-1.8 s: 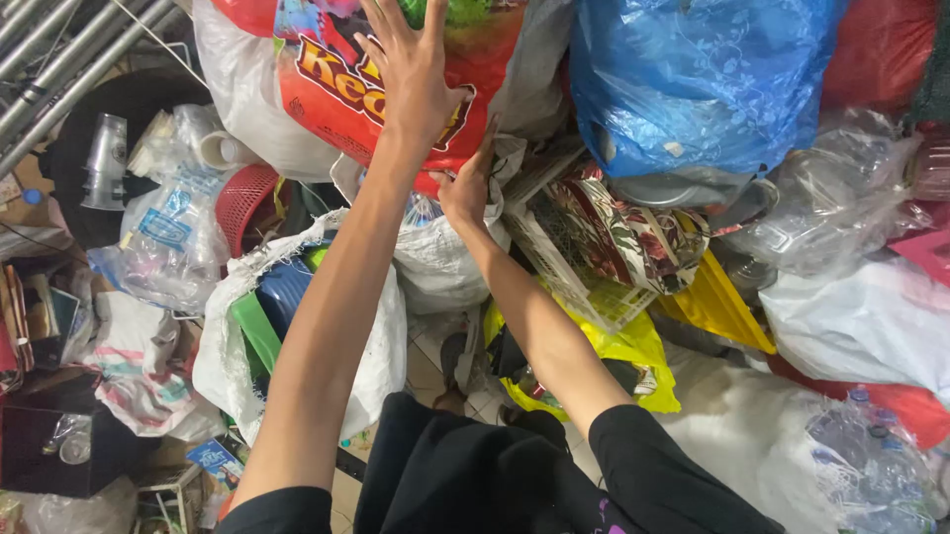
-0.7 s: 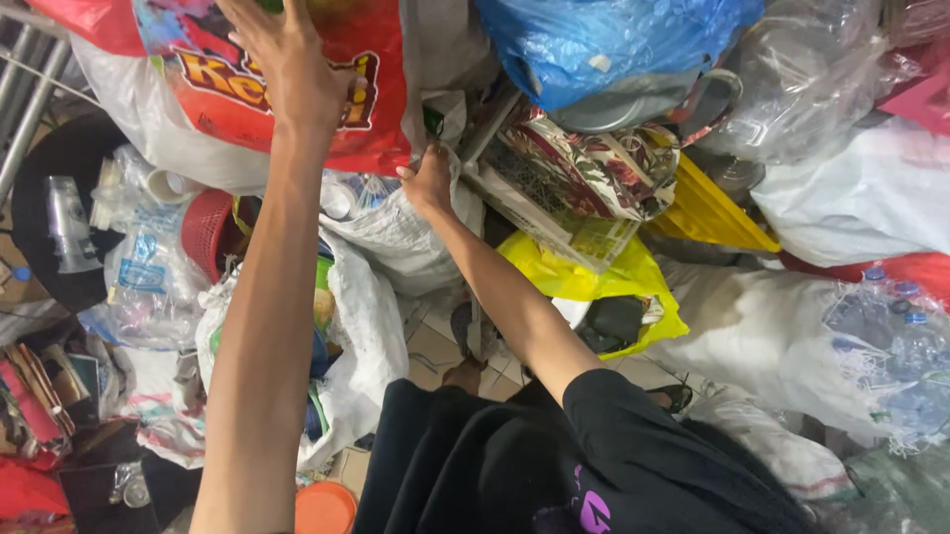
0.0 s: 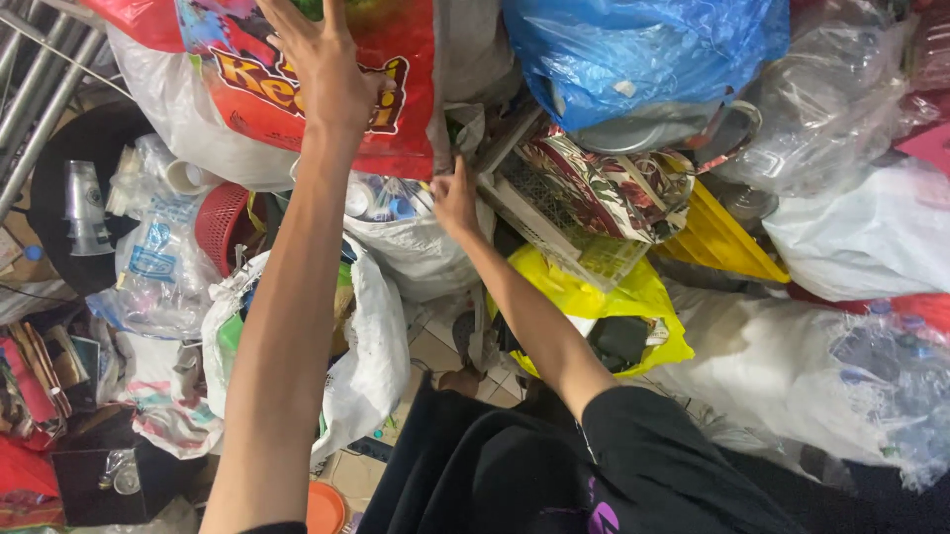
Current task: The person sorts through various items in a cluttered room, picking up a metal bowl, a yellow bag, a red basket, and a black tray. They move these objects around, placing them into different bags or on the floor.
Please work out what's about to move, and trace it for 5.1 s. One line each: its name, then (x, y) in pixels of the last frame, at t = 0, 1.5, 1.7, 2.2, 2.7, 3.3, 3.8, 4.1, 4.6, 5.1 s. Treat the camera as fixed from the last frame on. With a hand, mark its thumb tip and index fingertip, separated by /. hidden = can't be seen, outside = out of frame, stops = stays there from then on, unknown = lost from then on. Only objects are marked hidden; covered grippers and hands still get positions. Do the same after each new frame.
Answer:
gray metal bowl with white residue: (641, 129) (641, 129) (641, 129) (641, 129) (641, 129) (641, 129) (641, 129) (641, 129) (641, 129) (505, 310)
red Putri Kediri sack: (319, 82) (315, 57) (355, 131) stops
left hand: (370, 79)/outside (391, 80)/(266, 16) (416, 80)/(314, 42) (600, 364)/(584, 345) (743, 396)/(728, 382) (710, 393)/(683, 377) (648, 408)/(617, 395) (581, 379)/(540, 364) (491, 388)/(463, 370) (468, 403)/(451, 395)
right hand: (432, 183)/(458, 153) (543, 308)/(539, 293) (560, 304)/(559, 287) (693, 365)/(688, 343) outside outside (860, 403)/(861, 379) (741, 416)/(736, 396) (568, 374)/(577, 368) (524, 323)/(531, 317)

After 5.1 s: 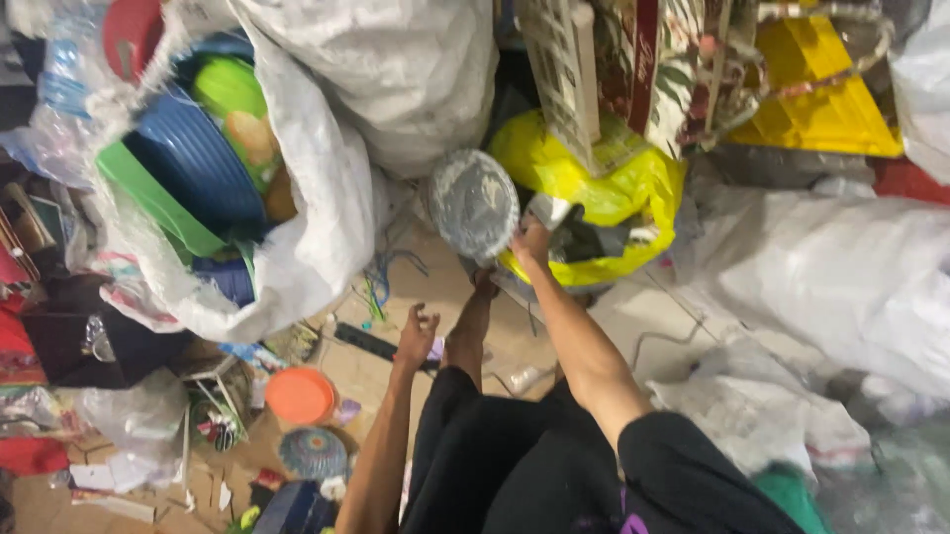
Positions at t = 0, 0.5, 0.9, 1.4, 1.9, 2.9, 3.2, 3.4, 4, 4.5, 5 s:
gray metal bowl with white residue: (473, 205) (475, 240) (576, 278) (658, 348) (613, 371) (583, 214) (580, 184) (583, 192) (549, 231) (523, 239) (533, 251)
left hand: (437, 311)/(421, 300) (446, 290)/(433, 282) (491, 273)/(481, 249) (562, 357)/(543, 341) (502, 347)/(491, 332) (408, 309)/(393, 294) (419, 281)/(403, 265) (422, 278)/(407, 263) (413, 293)/(399, 275) (407, 303)/(391, 283) (413, 303)/(400, 286)
right hand: (515, 227)/(524, 221) (532, 247)/(538, 244) (621, 305)/(629, 294) (698, 369)/(716, 340) (681, 329)/(663, 307) (584, 180)/(582, 191) (590, 176)/(596, 182) (591, 180)/(598, 181) (596, 188)/(593, 188) (585, 174)/(583, 175) (597, 223)/(605, 218)

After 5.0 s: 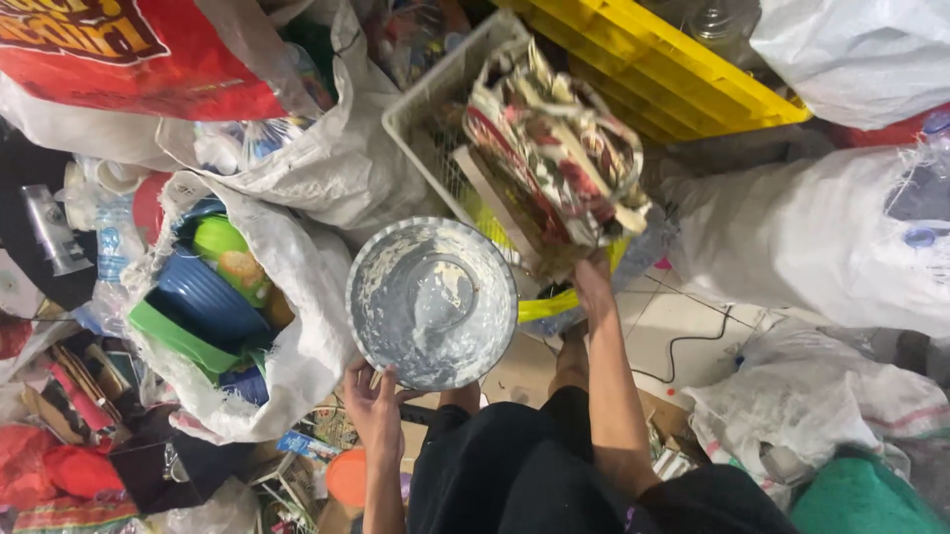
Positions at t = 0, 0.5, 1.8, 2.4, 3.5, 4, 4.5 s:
gray metal bowl with white residue: (432, 303) (447, 309) outside (471, 477) (465, 418) stops
white plastic basket holding a floral handbag: (517, 153) (553, 172) (441, 371) (423, 365) stops
yellow plastic bag of bottles: (546, 301) (546, 301) (546, 301) (546, 301) (546, 301) (547, 231) (560, 215)
left hand: (390, 366)/(377, 354) (423, 381)/(406, 368) outside outside (546, 431)/(530, 429) (469, 318)/(459, 325) (450, 267)/(445, 270)
right hand: (570, 252)/(577, 245) (595, 260)/(592, 261) (493, 399)/(490, 398) (492, 426)/(491, 415) (585, 370)/(585, 347) (543, 306)/(531, 288) (609, 289)/(605, 280)

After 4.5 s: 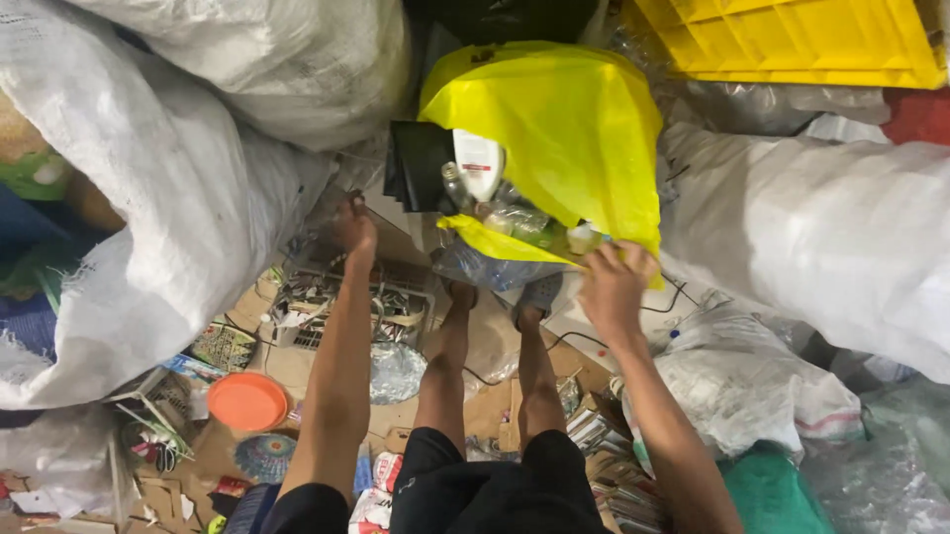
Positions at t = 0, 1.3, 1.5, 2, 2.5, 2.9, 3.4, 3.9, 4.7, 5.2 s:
yellow plastic bag of bottles: (537, 156) (563, 137) (565, 136) (570, 139) (591, 188) (452, 300) (450, 301) (634, 194) (704, 35) (738, 43)
left hand: (358, 199)/(350, 199) (448, 136)/(434, 99) (456, 114)/(447, 111) (502, 98)/(477, 84) (379, 174)/(393, 157) (201, 349)/(211, 355) (186, 367)/(205, 375) (379, 238)/(392, 249) (531, 54)/(522, 70) (536, 67)/(523, 76)
right hand: (584, 274)/(581, 261) (686, 278)/(690, 279) (675, 281)/(678, 281) (663, 291)/(667, 292) (656, 318)/(656, 313) (604, 387)/(605, 376) (636, 350)/(649, 351) (817, 219)/(829, 227) (831, 86)/(844, 83) outside

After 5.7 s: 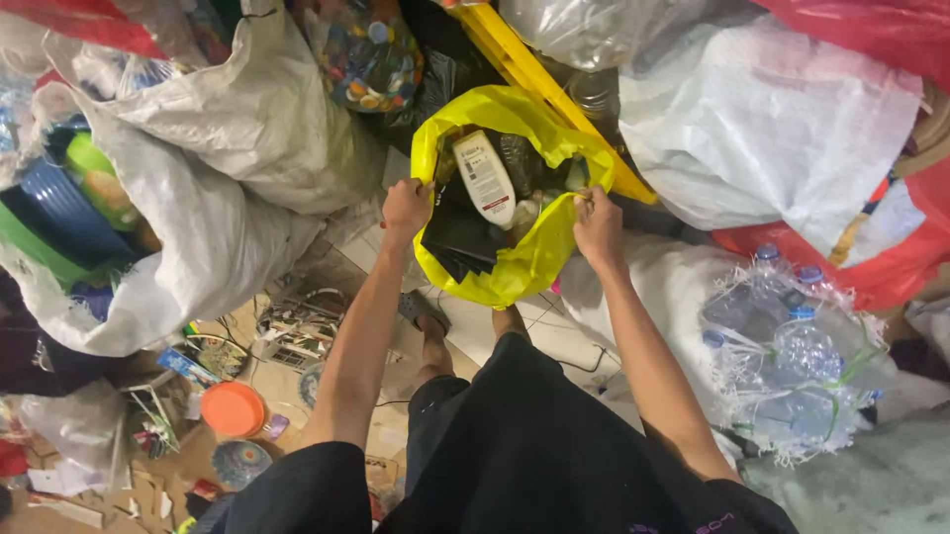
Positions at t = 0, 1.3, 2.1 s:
yellow plastic bag of bottles: (505, 193) (442, 260) (442, 260)
left hand: (431, 184)/(423, 191) (342, 429)/(346, 425) (299, 482)/(306, 474)
right hand: (576, 197)/(581, 195) (515, 370)/(521, 356) (477, 428)/(479, 413)

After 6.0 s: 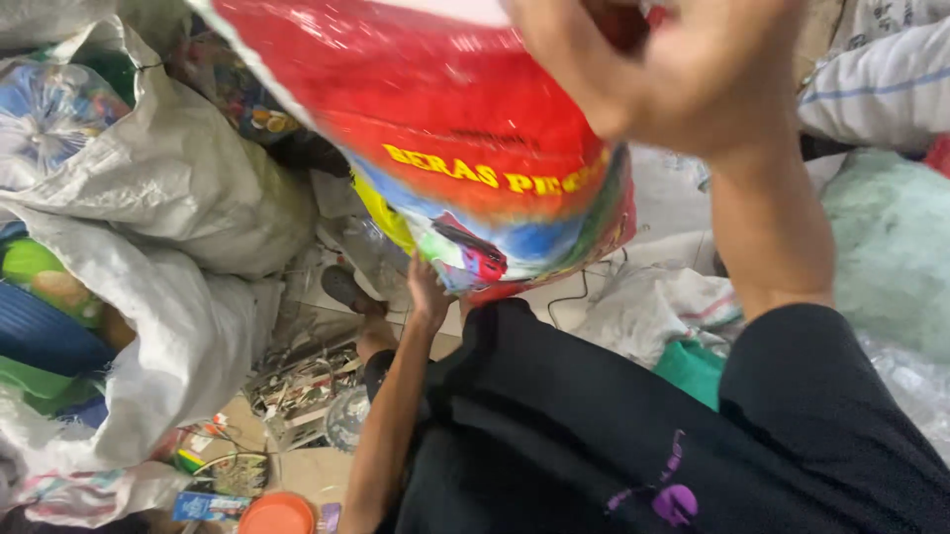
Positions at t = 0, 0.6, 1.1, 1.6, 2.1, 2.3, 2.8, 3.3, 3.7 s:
red rice sack stuffed with green plastic: (460, 148) (623, 203) (623, 281) (574, 215) (564, 244) (564, 256) (557, 247) (544, 187) (565, 211)
left hand: (412, 252)/(433, 251) (504, 141)/(494, 140) (535, 270)/(533, 264) (510, 245)/(512, 232) (509, 251)/(507, 239) (505, 268)/(507, 259) (498, 258)/(498, 249) (515, 230)/(496, 216) (556, 249)/(515, 239)
right hand: (606, 34)/(588, 8) (713, 197)/(735, 232) (698, 278)/(707, 299) (643, 211)/(647, 226) (607, 280)/(611, 284) (614, 287)/(626, 287) (614, 251)/(613, 249) (603, 175)/(605, 179) (619, 199)/(633, 185)

